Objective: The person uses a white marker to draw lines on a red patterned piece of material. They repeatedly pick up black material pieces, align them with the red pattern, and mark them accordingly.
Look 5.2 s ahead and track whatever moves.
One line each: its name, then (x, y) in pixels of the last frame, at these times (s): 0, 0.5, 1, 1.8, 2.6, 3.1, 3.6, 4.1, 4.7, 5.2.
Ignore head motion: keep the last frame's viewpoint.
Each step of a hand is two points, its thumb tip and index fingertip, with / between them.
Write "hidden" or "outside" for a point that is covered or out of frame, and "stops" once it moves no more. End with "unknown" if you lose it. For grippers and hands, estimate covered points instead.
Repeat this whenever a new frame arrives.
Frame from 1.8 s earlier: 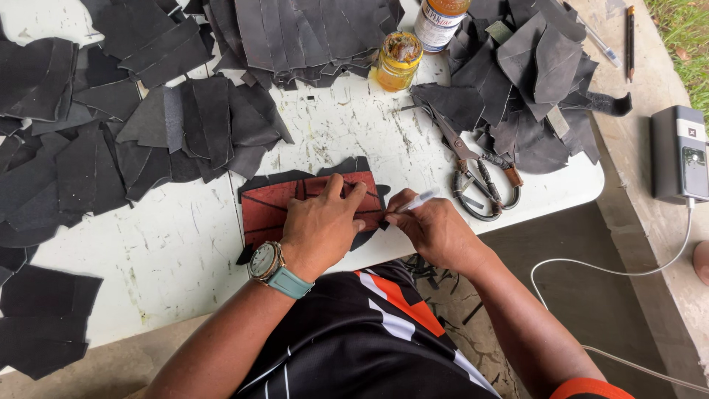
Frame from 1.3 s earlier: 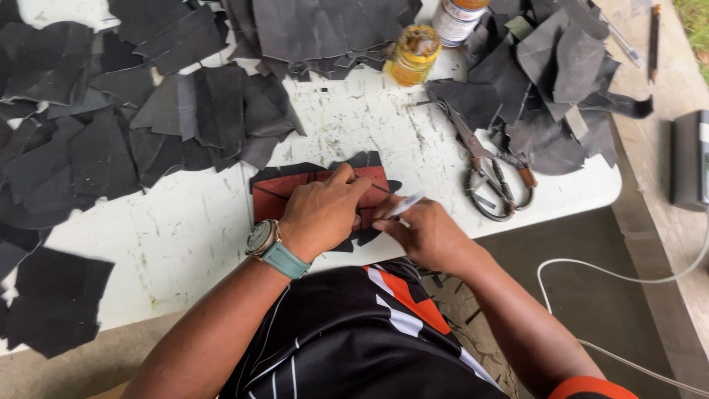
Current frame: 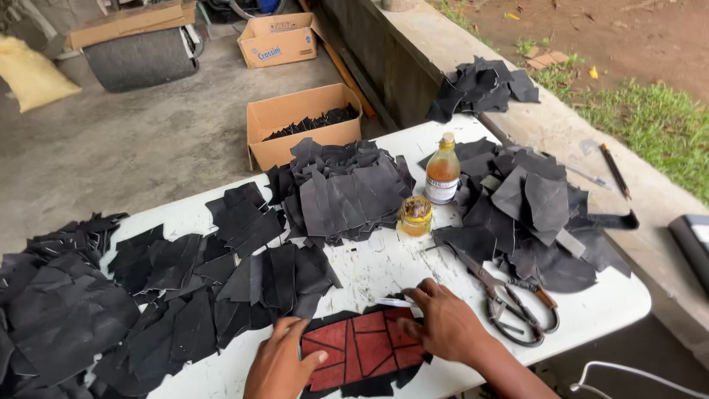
red patterned template: (361, 347) (356, 331) (401, 275) (406, 266) (421, 309) (417, 269) (412, 266) stops
white marker pen: (394, 303) (388, 283) (454, 248) (462, 256) hidden hidden (424, 287) (293, 311) (304, 284) (244, 253)
black leather patchwork strip: (360, 382) (353, 364) (330, 322) (316, 303) (370, 246) (344, 162) stops
black leather patchwork strip: (275, 275) (275, 275) (275, 275) (275, 275) (275, 275) (275, 275) (275, 275) (234, 243) (188, 230) (201, 257)
left hand: (320, 353)/(301, 317) (287, 327)/(287, 311) (282, 311)/(295, 307) (228, 289)/(276, 286) (273, 247)/(275, 210) (299, 204)/(287, 178) (299, 346)/(295, 328) (267, 250)/(246, 236) (165, 242)/(165, 231) (185, 281)/(191, 268)
right hand: (407, 325)/(407, 293) (389, 329)/(391, 283) (425, 285)/(448, 270) (441, 292)/(451, 266) (439, 291)/(444, 271) (454, 293)/(467, 260) (408, 292)/(420, 289) (312, 294)/(288, 270) (327, 274)/(299, 251) (275, 240)/(241, 206)

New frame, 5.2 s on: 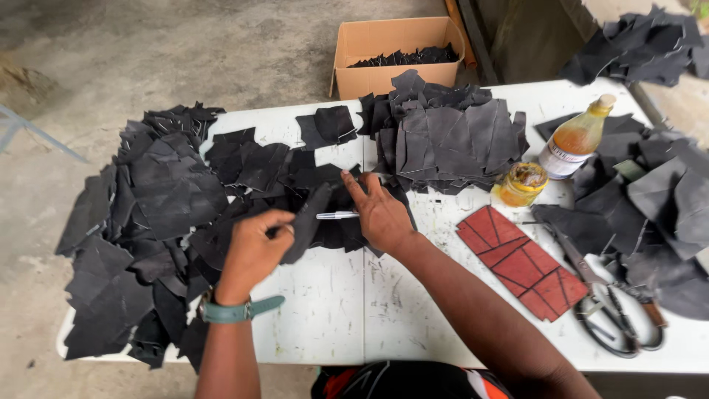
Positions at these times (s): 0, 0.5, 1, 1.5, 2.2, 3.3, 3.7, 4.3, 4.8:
red patterned template: (521, 262) (521, 262) (521, 262) (521, 262) (521, 262) (493, 253) (498, 249) (532, 238) (419, 269)
white marker pen: (339, 215) (327, 190) (409, 243) (430, 269) (452, 269) (499, 255) (508, 254) (531, 258) (423, 275)
black leather patchwork strip: (312, 208) (286, 211) (381, 248) (409, 287) (395, 265) (407, 284) (413, 283) (398, 283) (419, 288)
left hand: (290, 229)/(296, 218) (229, 246)/(226, 228) (387, 279)/(396, 260) (398, 264)/(402, 241) (388, 251)/(386, 235) (356, 267)/(363, 265) (352, 269)/(359, 264) (346, 262)/(354, 260) (355, 278)/(345, 237)
right hand: (368, 208)/(344, 171) (353, 190)/(345, 184) (421, 265)/(390, 247) (423, 313)/(399, 269) (441, 264)/(412, 261) (504, 305)/(527, 246) (505, 303)/(537, 245) (528, 276)/(535, 262) (424, 296)/(423, 320)

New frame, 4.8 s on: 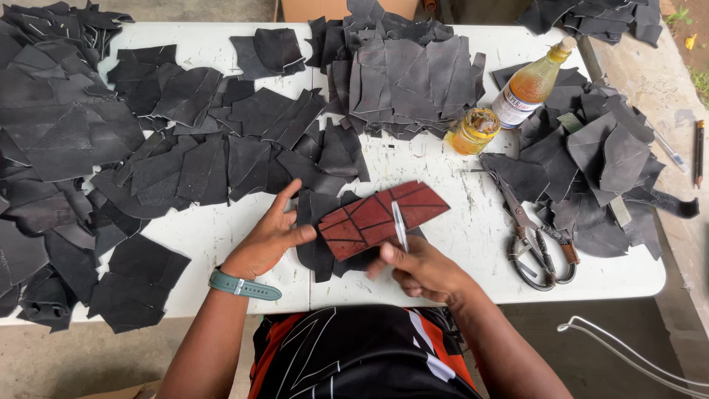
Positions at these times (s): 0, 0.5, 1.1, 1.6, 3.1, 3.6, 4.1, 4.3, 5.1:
red patterned template: (382, 219) (398, 208) (393, 201) (356, 232) (371, 216) (375, 217) (381, 216) (378, 212) (370, 215)
white marker pen: (400, 227) (492, 199) (515, 210) (515, 210) hidden hidden hidden hidden hidden
black leather patchwork strip: (338, 255) (338, 255) (338, 255) (338, 255) (366, 181) (372, 178) (378, 175) (375, 173) (362, 247)
left hand: (311, 228)/(300, 185) (379, 213)/(364, 174) (347, 180)/(336, 140) (315, 249)/(283, 219) (317, 210)/(323, 207) (316, 212)/(322, 212) (298, 196)/(330, 202) (324, 209)/(333, 204) (315, 211)/(318, 205)
right hand: (383, 247)/(380, 270) (485, 223)/(485, 201) (459, 217)/(456, 206) (388, 233)/(399, 206) (418, 219)/(408, 203) (418, 221)/(410, 199) (427, 216)/(420, 194) (423, 214)/(416, 194) (417, 209)/(409, 201)

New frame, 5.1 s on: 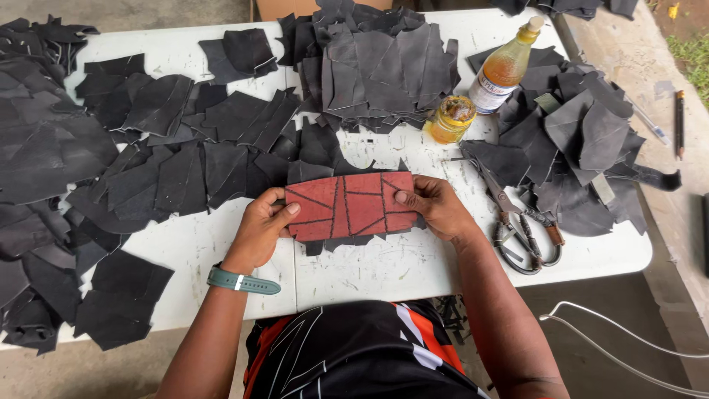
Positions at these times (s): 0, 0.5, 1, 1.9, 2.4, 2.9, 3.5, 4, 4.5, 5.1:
black leather patchwork strip: (349, 238) (344, 171) (345, 171) (338, 175) (346, 245) (348, 176) (347, 170) stops
left hand: (297, 205)/(301, 199) (302, 212)/(302, 202) (302, 210)/(301, 197) (301, 214)/(298, 203) (299, 212)/(299, 201) (296, 213)/(297, 199) (312, 214)/(304, 194) (305, 207)/(304, 189) (292, 203)/(292, 187) (292, 205)/(292, 189)
right hand: (400, 195)/(393, 188) (401, 199)/(393, 187) (399, 200)/(403, 198) (395, 201)/(389, 190) (397, 205)/(392, 194) (395, 209)/(390, 197) (404, 195)/(397, 181) (406, 197)/(397, 181) (392, 205)/(391, 197) (389, 203)/(385, 190)

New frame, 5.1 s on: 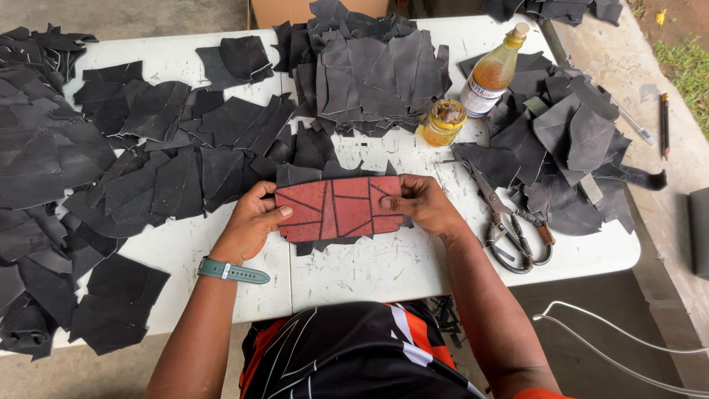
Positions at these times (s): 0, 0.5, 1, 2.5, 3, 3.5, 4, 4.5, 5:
red patterned template: (338, 207) (338, 209) (332, 210) (342, 210) (339, 226) (348, 223) (342, 225) (355, 250) (408, 198)
black leather patchwork strip: (336, 171) (338, 171) (336, 170) (339, 175) (339, 189) (344, 191) (343, 191) (341, 211) (339, 232)
left hand: (289, 207)/(289, 191) (291, 210)/(288, 191) (291, 211)/(284, 193) (292, 215)/(291, 195) (297, 231)/(294, 213) (301, 230)/(297, 210) (300, 231)/(296, 212) (307, 218)/(307, 207) (311, 218)/(316, 199)
right hand: (385, 204)/(381, 191) (389, 201)/(389, 194) (392, 198)/(387, 188) (394, 206)/(392, 196) (392, 217)/(388, 206) (397, 218)/(397, 207) (391, 216)/(394, 210) (371, 239)/(364, 217) (344, 213)/(340, 171)

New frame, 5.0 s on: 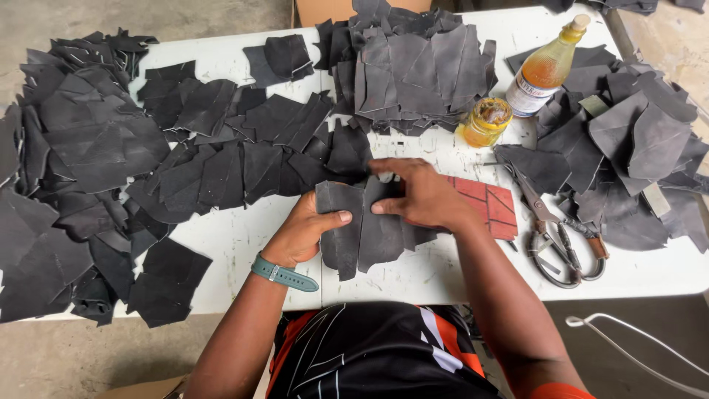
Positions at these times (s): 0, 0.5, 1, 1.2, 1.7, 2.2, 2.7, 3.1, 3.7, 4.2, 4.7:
red patterned template: (471, 206) (471, 206) (471, 206) (471, 206) (471, 206) (471, 206) (416, 200) (375, 195) (350, 223) (353, 224) (357, 221)
black leather patchwork strip: (374, 229) (359, 233) (361, 234) (360, 234) (359, 235) (359, 237) (366, 233) (361, 230) (365, 190) (363, 187) (367, 183)
left hand: (347, 214)/(354, 195) (334, 201)/(332, 197) (337, 211)/(337, 204) (338, 212)/(337, 204) (339, 218)/(338, 202) (336, 226)/(331, 202) (323, 231)/(311, 207) (304, 208)/(314, 213) (323, 225)/(320, 202) (323, 227)/(320, 198) (326, 209)/(331, 200)
right hand: (380, 211)/(379, 168) (360, 211)/(365, 200) (357, 206)/(373, 203) (356, 205)/(363, 202) (355, 202)/(363, 199) (356, 208)/(364, 203) (431, 238)/(406, 168) (419, 244)/(402, 179) (416, 214)/(414, 178) (411, 215)/(411, 204) (418, 209)/(413, 193)

